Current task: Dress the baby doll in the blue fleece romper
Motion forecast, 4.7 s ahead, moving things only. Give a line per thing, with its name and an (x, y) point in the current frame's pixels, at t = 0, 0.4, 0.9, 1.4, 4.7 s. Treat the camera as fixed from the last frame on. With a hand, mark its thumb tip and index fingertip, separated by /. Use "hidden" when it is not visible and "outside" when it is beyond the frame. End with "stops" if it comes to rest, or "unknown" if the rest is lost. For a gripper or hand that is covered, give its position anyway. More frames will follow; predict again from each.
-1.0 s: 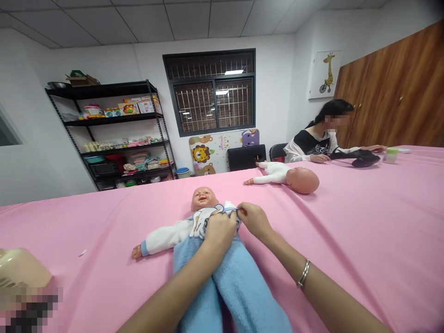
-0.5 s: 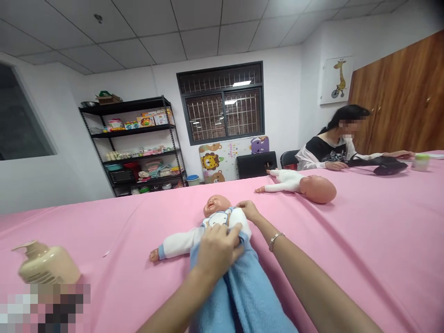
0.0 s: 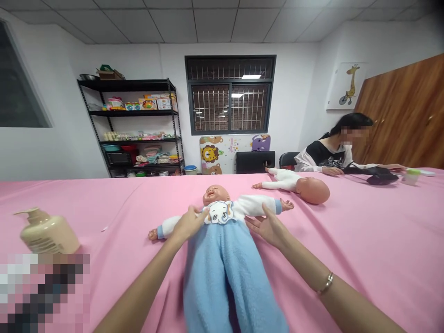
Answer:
baby doll in blue fleece romper: (221, 231) (220, 236) (222, 230) (224, 228) (203, 217)
left hand: (209, 207)/(202, 213) (200, 220)/(198, 229) (195, 216)/(193, 215) (196, 220)/(196, 221) unknown
right hand: (259, 206)/(252, 208) (252, 221)/(249, 227) (248, 218)/(253, 223) outside (198, 204)/(208, 204)

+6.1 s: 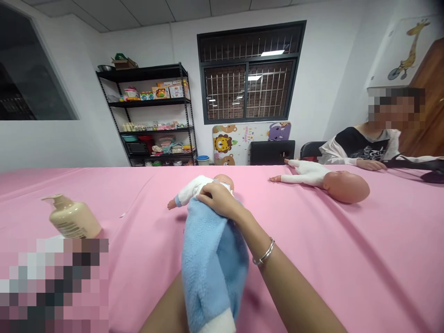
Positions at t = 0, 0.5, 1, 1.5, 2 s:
baby doll in blue fleece romper: (214, 216) (222, 216) (244, 214) (232, 215) (227, 214)
right hand: (197, 195)/(202, 200) (202, 191)/(203, 190) (224, 192)/(231, 166) (235, 188)/(248, 184) (263, 194)/(273, 201)

